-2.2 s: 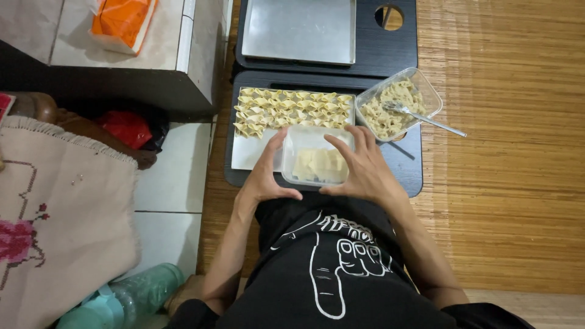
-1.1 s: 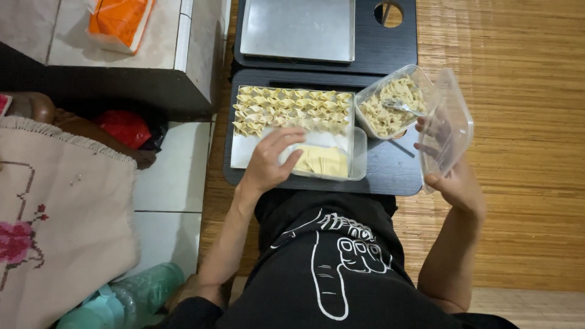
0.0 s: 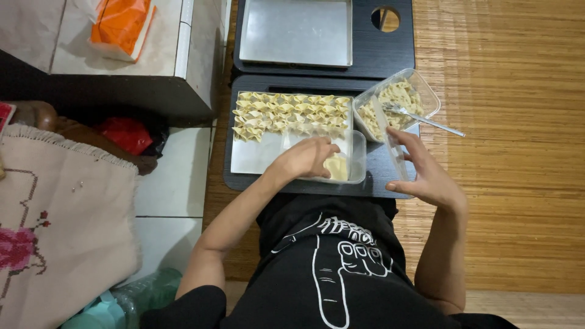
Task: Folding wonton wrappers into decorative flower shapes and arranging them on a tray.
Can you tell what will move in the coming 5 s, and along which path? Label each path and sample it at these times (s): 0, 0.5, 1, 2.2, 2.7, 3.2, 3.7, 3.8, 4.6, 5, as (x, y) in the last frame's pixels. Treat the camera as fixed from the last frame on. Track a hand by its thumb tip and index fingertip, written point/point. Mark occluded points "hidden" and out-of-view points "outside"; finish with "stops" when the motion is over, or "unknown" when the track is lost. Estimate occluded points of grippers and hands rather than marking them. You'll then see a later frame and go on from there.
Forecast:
clear plastic lid: (390, 139) (385, 143) (383, 143) (382, 150) (383, 151) (383, 152) (383, 153) (374, 154) (315, 148) (314, 148)
small stack of yellow wonton wrappers: hidden hidden hidden hidden hidden (337, 172) (329, 152) (300, 138) (248, 144) (251, 147)
left hand: (327, 178)/(336, 153) (331, 173)/(334, 153) (330, 170)/(331, 155) (330, 174)/(334, 162) (331, 174)/(332, 162) (332, 172)/(332, 165) (321, 150)/(330, 140) (294, 137)/(298, 121) (241, 143)/(238, 129) (246, 146)/(245, 134)
right hand: (381, 190)/(386, 128) (379, 192)/(383, 131) (376, 192)/(381, 133) (375, 200)/(381, 137) (374, 200)/(381, 137) (374, 201)/(380, 140) (372, 203)/(378, 139) (363, 205)/(369, 139) (310, 187)/(313, 131) (309, 187)/(312, 131)

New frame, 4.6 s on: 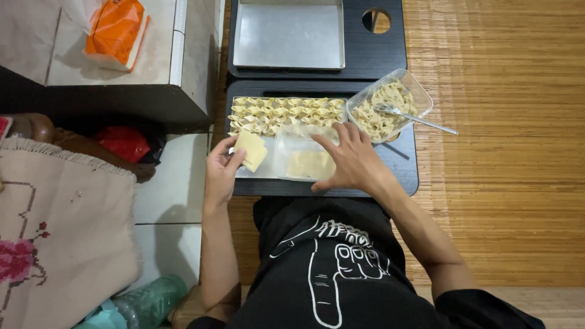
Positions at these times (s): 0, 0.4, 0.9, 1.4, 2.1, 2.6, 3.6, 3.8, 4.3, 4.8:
clear plastic lid: (316, 152) (315, 152) (315, 153) (315, 153) (317, 154) (312, 153) hidden hidden (393, 34) (394, 37)
clear plastic container of wonton wrappers: (316, 156) (316, 156) (315, 156) (315, 157) (316, 158) (312, 158) hidden hidden (390, 40) (390, 45)
small stack of yellow wonton wrappers: (250, 150) (253, 153) (254, 155) (282, 151) (293, 146) (272, 140) (290, 155) stops
left hand: (243, 150)/(239, 136) (248, 152)/(246, 140) (249, 153)/(249, 140) (277, 149)/(276, 132) (289, 145)/(289, 130) (266, 141)/(266, 128) (284, 155)/(284, 140) stops
right hand: (313, 190)/(314, 134) (312, 191)/(313, 135) (307, 188)/(302, 138) (308, 189)/(302, 141) (303, 189)/(311, 147) (309, 190)/(298, 136) unknown

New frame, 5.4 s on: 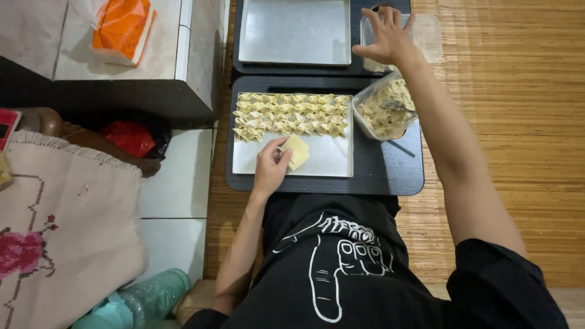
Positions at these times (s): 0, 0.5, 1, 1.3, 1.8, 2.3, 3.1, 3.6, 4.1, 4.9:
small stack of yellow wonton wrappers: (295, 152) (307, 159) (312, 160) stops
left hand: (290, 152)/(290, 139) (301, 159)/(305, 147) (339, 111)/(344, 98) (361, 67)/(352, 41) (364, 57)/(355, 33) (363, 54)/(354, 29) (364, 49)/(361, 44) (363, 43)/(364, 28) (365, 53)/(368, 47) (362, 67)/(373, 34)
right hand: (358, 49)/(366, 11) (424, 43)/outside (398, 69)/(407, 12) (393, 69)/(396, 10) (393, 66)/(402, 6) (395, 65)/(403, 7) (402, 54)/(410, 0) (404, 68)/(409, 17) (407, 65)/(404, 21) (392, 52)/(403, 11)

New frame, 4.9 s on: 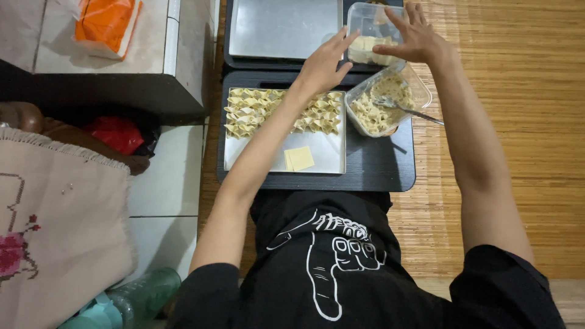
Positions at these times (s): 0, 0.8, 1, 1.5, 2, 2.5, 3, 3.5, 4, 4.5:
small stack of yellow wonton wrappers: (299, 158) (304, 163) (311, 165) (332, 166) (334, 166) (334, 166) (334, 165) (335, 164) (333, 166) (328, 166)
metal fork: (414, 113) (414, 113) (414, 113) (417, 118) (416, 113) (410, 107) (409, 105) (409, 110) (414, 110) (418, 96)
left hand: (347, 65)/(358, 32) (300, 168)/(295, 150) (308, 170)/(304, 152) (328, 174)/(329, 158) (330, 171)/(334, 154) (331, 171)/(337, 155) (333, 171)/(335, 157) (334, 166)/(337, 155) (329, 160)/(334, 156) (314, 152)/(318, 148)
right hand: (377, 51)/(388, 9) (458, 128)/(471, 100) (454, 132)/(465, 109) (427, 135)/(440, 111) (423, 122)/(429, 112) (405, 106)/(406, 108) (415, 104)/(409, 105) (418, 113)/(411, 107) (422, 111)/(418, 104) (430, 94)/(428, 83)

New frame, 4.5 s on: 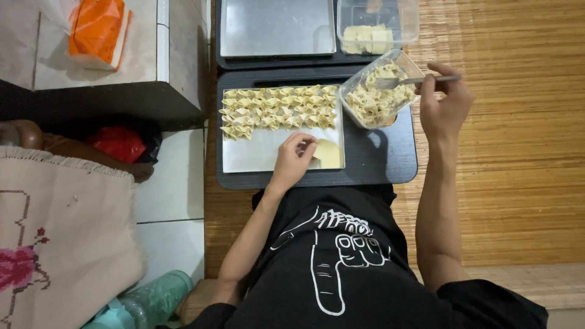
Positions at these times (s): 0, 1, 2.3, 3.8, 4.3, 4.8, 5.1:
single yellow wonton wrapper: (325, 150) (314, 142) stops
metal fork: (417, 80) (442, 61) (432, 71) (446, 72) (426, 71) (432, 72) (444, 69)
left hand: (315, 146)/(318, 141) (308, 145)/(308, 130) stops
right hand: (429, 77)/(426, 65) (450, 51)/(448, 49) (439, 65)/(428, 67) (452, 67)/(443, 66) (428, 66)/(421, 67) (442, 65)/(428, 68) (458, 64)/(445, 64)

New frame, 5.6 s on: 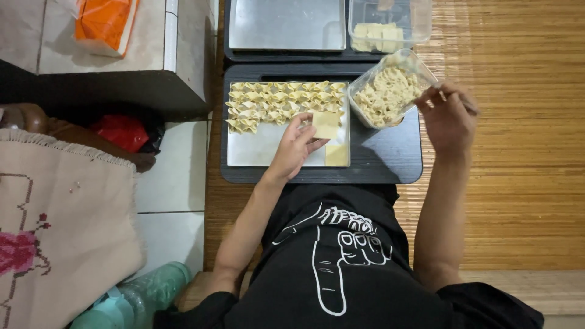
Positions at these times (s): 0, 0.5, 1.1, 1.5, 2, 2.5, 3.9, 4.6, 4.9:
single yellow wonton wrapper: (325, 125) (354, 112) (343, 99) (344, 98) (342, 100) (342, 103) (339, 98) (333, 109) (344, 120)
metal fork: (437, 87) (402, 113) (420, 103) (408, 106) (408, 109) (417, 112) (438, 95) (401, 106) (401, 106)
dollop of pale filling: (391, 62) (360, 110) (369, 90) (344, 102) (340, 104) (343, 102) (339, 97) (334, 108) (344, 118)
left hand: (313, 128)/(316, 116) (334, 120)/(340, 96) (327, 112)/(330, 88) (330, 112)/(333, 87) (331, 111)/(334, 84) (326, 111)/(331, 86) (341, 127)/(326, 79) (337, 124)/(324, 91) (347, 132)/(337, 99)
right hand: (451, 95)/(446, 88) (423, 119)/(416, 114) (448, 106)/(433, 98) (434, 101)/(411, 96) (432, 100)/(408, 95) (437, 100)/(413, 99) (445, 95)/(438, 88) (408, 160)/(423, 106) (363, 144)/(372, 116)

